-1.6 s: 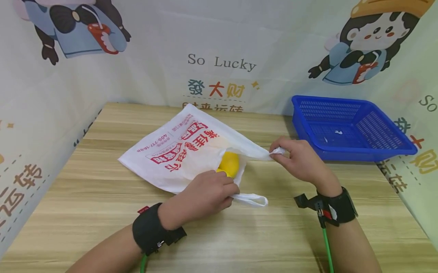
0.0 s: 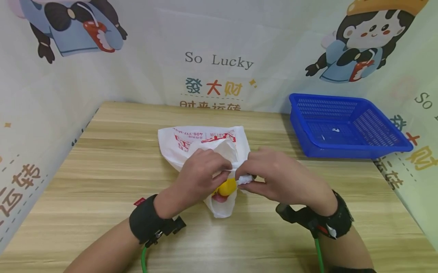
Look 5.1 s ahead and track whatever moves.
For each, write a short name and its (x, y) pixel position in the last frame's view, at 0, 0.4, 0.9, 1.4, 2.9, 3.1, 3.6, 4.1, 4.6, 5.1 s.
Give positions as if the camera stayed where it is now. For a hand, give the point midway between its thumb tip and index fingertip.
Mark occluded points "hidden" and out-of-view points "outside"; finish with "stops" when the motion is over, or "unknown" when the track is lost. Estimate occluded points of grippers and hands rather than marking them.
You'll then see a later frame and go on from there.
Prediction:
left hand: (224, 166) (222, 172) (227, 179) (225, 173) (214, 160) (215, 161) (213, 158) (210, 155) (213, 157) (217, 162)
right hand: (232, 180) (225, 165) (225, 156) (225, 152) (213, 156) (216, 155) (221, 152) (222, 157) (225, 158) (229, 155)

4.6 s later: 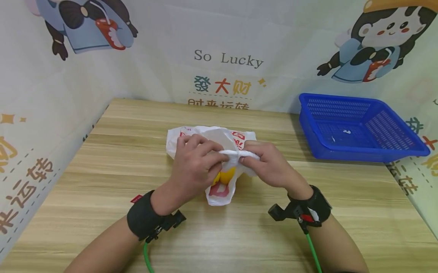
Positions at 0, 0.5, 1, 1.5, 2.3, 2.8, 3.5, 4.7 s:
left hand: (221, 156) (225, 162) (220, 158) (217, 156) (213, 157) (201, 156) (185, 153) unknown
right hand: (232, 158) (237, 155) (235, 155) (245, 150) (257, 147) (262, 144) (266, 143) unknown

